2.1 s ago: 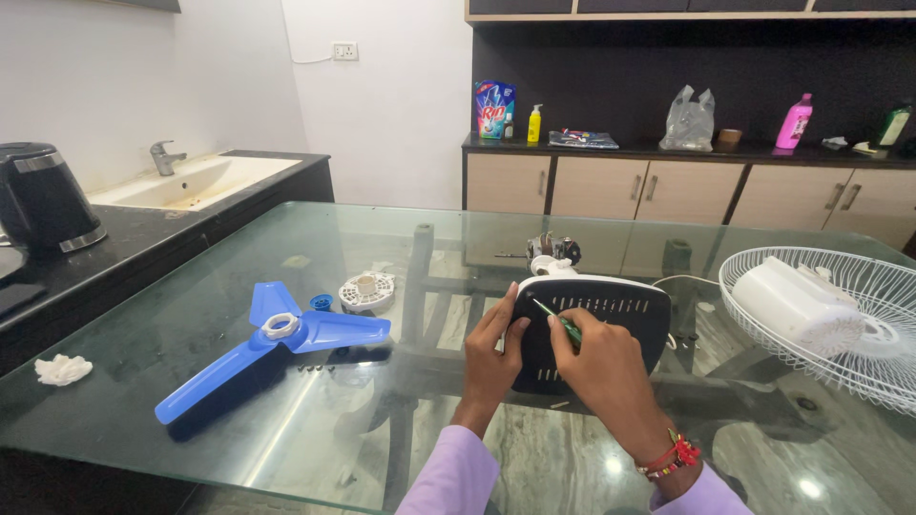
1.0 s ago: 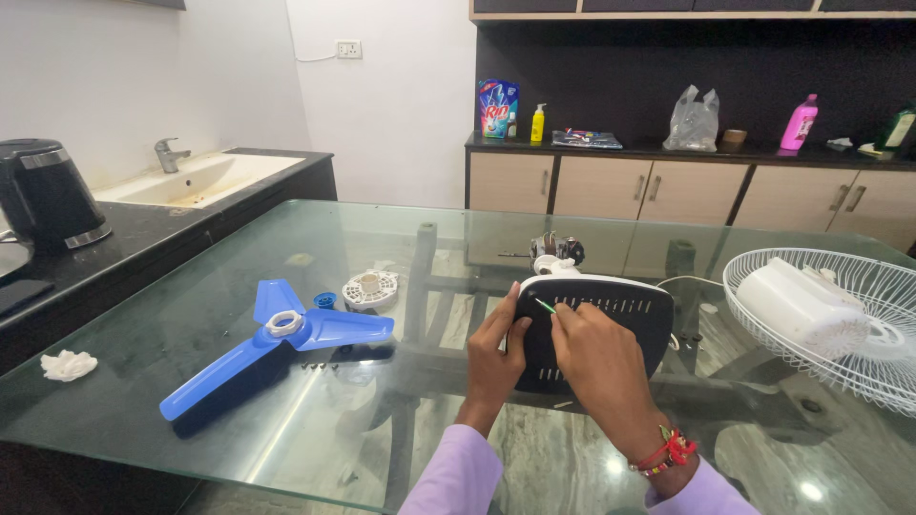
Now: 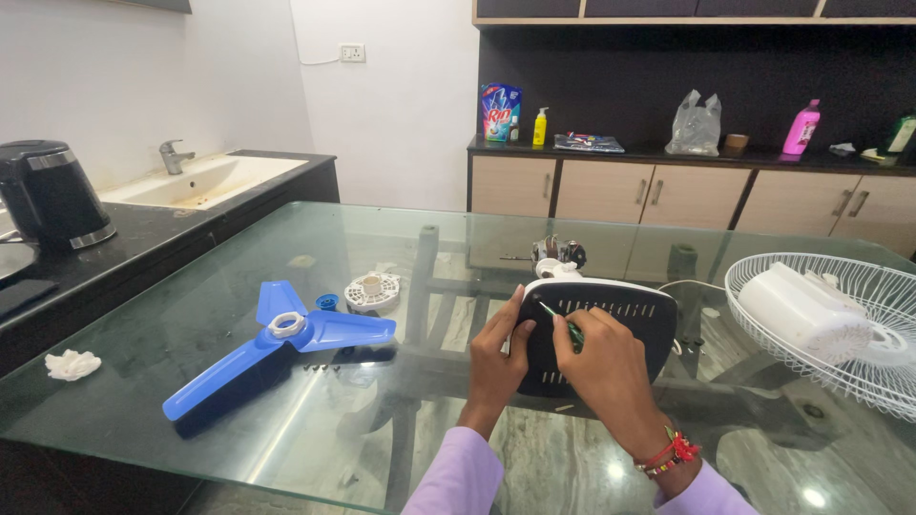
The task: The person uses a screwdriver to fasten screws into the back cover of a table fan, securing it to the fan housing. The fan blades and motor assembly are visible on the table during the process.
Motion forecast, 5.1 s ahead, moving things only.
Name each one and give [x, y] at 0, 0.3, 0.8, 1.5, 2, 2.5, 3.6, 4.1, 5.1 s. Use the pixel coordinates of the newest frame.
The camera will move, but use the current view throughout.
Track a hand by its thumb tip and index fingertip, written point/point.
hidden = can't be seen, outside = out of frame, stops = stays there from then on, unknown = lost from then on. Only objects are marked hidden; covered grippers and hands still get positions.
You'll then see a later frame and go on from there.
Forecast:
right hand: [558, 320]/[568, 327] [550, 321]/[564, 330] [555, 324]/[562, 311] [557, 312]/[566, 318] [558, 329]/[559, 314] [568, 331]/[560, 308] [554, 326]/[559, 314] [556, 323]/[563, 318] [549, 323]/[557, 322]

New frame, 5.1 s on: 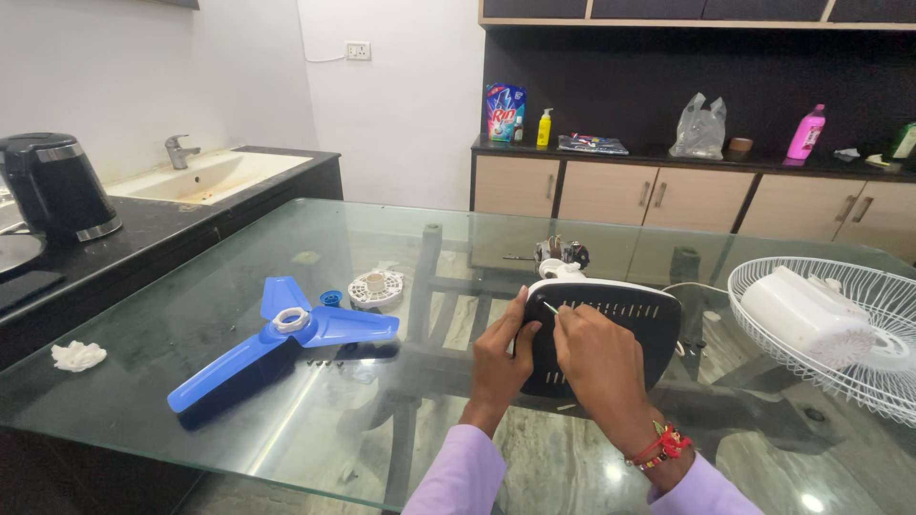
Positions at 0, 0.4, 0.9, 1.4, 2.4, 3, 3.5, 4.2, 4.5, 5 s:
green-handled screwdriver: [564, 318] [560, 315] [564, 319] [669, 328] [749, 416] [757, 423] [764, 430] [764, 430] [764, 430] [735, 429]
left hand: [534, 323]/[524, 287] [533, 323]/[524, 287] [534, 323]/[524, 288] [531, 320]/[520, 287] [531, 321]/[519, 286] [520, 317]/[513, 285] [510, 314]/[508, 286] [506, 313]/[510, 293] [509, 313]/[510, 291] [573, 311]/[566, 272]
right hand: [556, 323]/[564, 322] [565, 348]/[560, 312] [560, 330]/[564, 313] [649, 313]/[657, 298] [731, 414]/[749, 411] [695, 321]/[687, 311] [667, 335]/[679, 312] [683, 332]/[687, 317] [748, 354]/[771, 348] [739, 440]/[751, 431]

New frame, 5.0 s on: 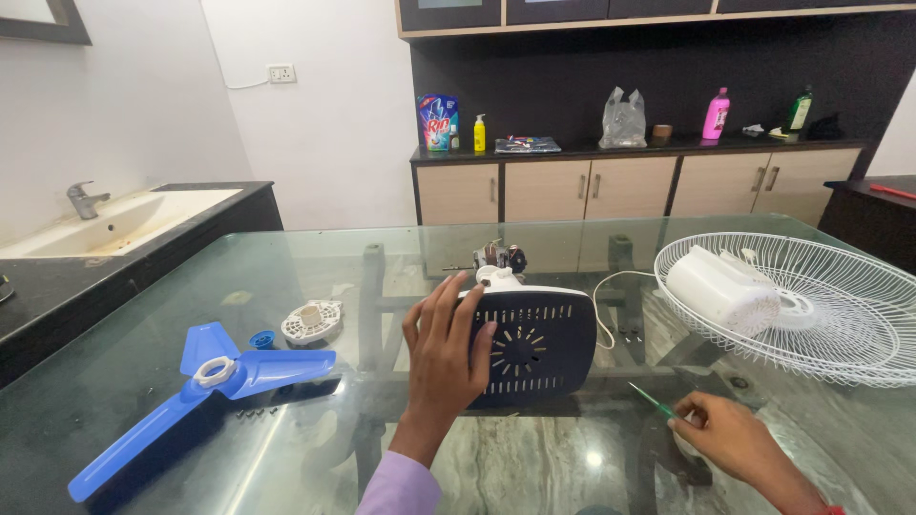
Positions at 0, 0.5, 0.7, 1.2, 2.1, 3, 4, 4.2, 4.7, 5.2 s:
green-handled screwdriver: [664, 409] [694, 256] [646, 239] [576, 264] [544, 243] [511, 243] [610, 271] [635, 293] [650, 388] [669, 422]
left hand: [487, 325]/[475, 288] [501, 319]/[494, 290] stops
right hand: [671, 418]/[682, 407] [706, 246]/[702, 250] [660, 224]/[657, 231] [580, 250]/[587, 250] [546, 234]/[549, 225] [507, 243]/[511, 222] [616, 252]/[615, 258] [640, 273]/[640, 276] [634, 394]/[654, 378] [639, 389]/[661, 373]

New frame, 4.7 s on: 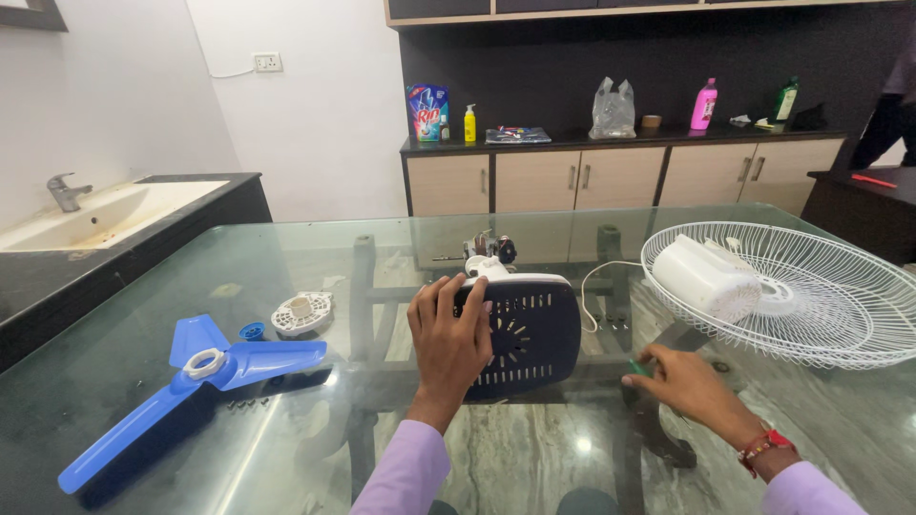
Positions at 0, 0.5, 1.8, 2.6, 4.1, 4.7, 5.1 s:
green-handled screwdriver: [643, 372] [661, 405] [638, 400] stops
left hand: [486, 306]/[482, 281] [487, 316]/[483, 278] [447, 345]/[428, 325] [444, 348]/[431, 325] [442, 337]/[428, 334] [450, 328]/[436, 312] [438, 338]/[431, 320]
right hand: [627, 379]/[646, 363] [631, 373]/[653, 358] [584, 335]/[599, 321] [588, 339]/[592, 334] [467, 305]/[467, 274] [469, 310]/[467, 281] [496, 311]/[501, 274]

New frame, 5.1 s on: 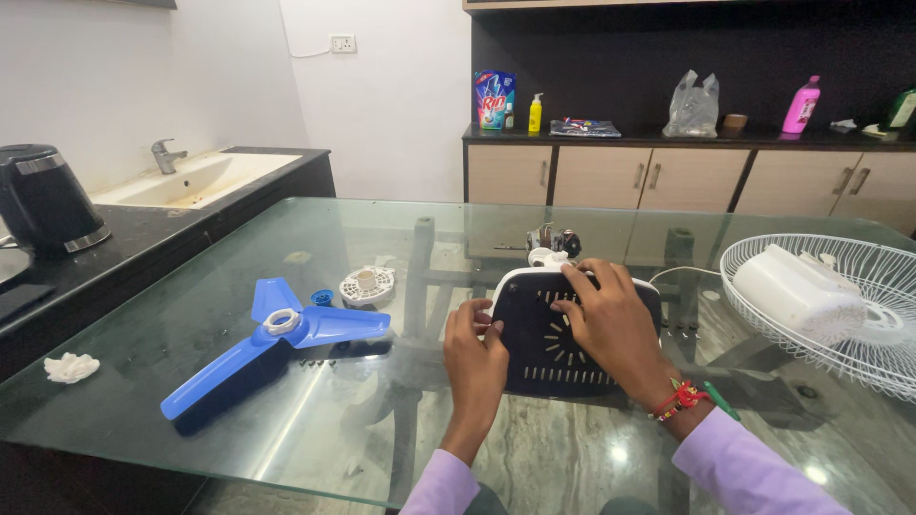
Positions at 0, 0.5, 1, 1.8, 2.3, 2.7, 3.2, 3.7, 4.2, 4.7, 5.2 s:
left hand: [496, 324]/[490, 306] [491, 327]/[488, 310] [490, 326]/[485, 312] [498, 296]/[484, 303] [499, 296]/[485, 304] [510, 311]/[491, 295] [513, 296]/[498, 280] [520, 293]/[502, 272] [519, 297]/[514, 278] [506, 302]/[499, 288] [500, 305]/[491, 296]
right hand: [557, 304]/[566, 267] [556, 314]/[566, 275] [548, 306]/[569, 274] [514, 293]/[538, 273] [519, 296]/[536, 275] [526, 293]/[538, 276] [535, 286]/[543, 277] [534, 285]/[556, 277] [543, 279]/[565, 270] [534, 302]/[544, 275] [537, 296]/[530, 277]

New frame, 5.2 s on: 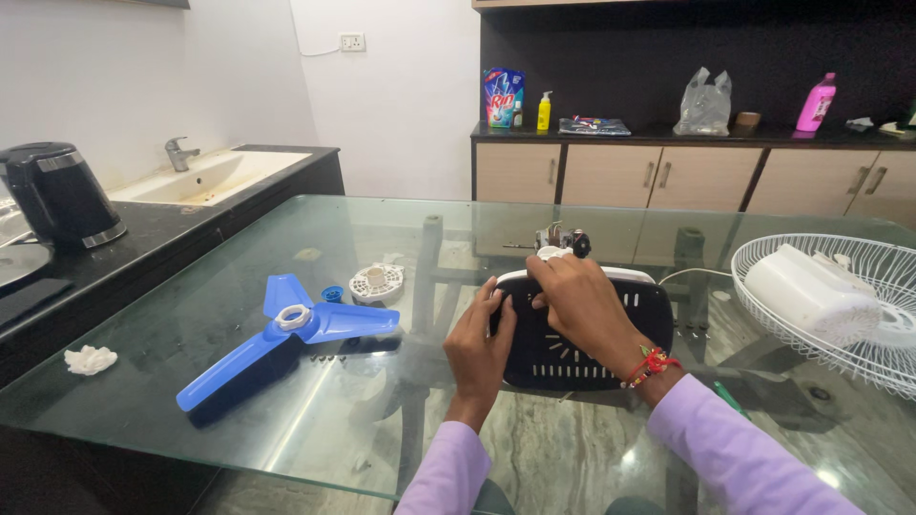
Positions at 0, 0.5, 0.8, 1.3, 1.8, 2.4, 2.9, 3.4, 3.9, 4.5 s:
green-handled screwdriver: [731, 402] [731, 402] [731, 402] [738, 419] [719, 388] [620, 304] [605, 301] [575, 338] [574, 334] [561, 324]
left hand: [508, 303]/[499, 295] [516, 299]/[508, 291] [513, 298]/[502, 287] [519, 297]/[506, 296] [520, 301]/[508, 295] [523, 300]/[515, 283] [537, 303]/[527, 293] [534, 309]/[521, 285] [535, 309]/[522, 284] [536, 310]/[526, 272]
right hand: [544, 295]/[539, 276] [565, 278]/[570, 266] [636, 273]/[637, 266] [721, 419]/[759, 418] [713, 395]/[729, 392] [619, 319]/[628, 306] [598, 323]/[598, 308] [562, 338]/[561, 326] [562, 335]/[567, 314] [561, 319]/[545, 330]

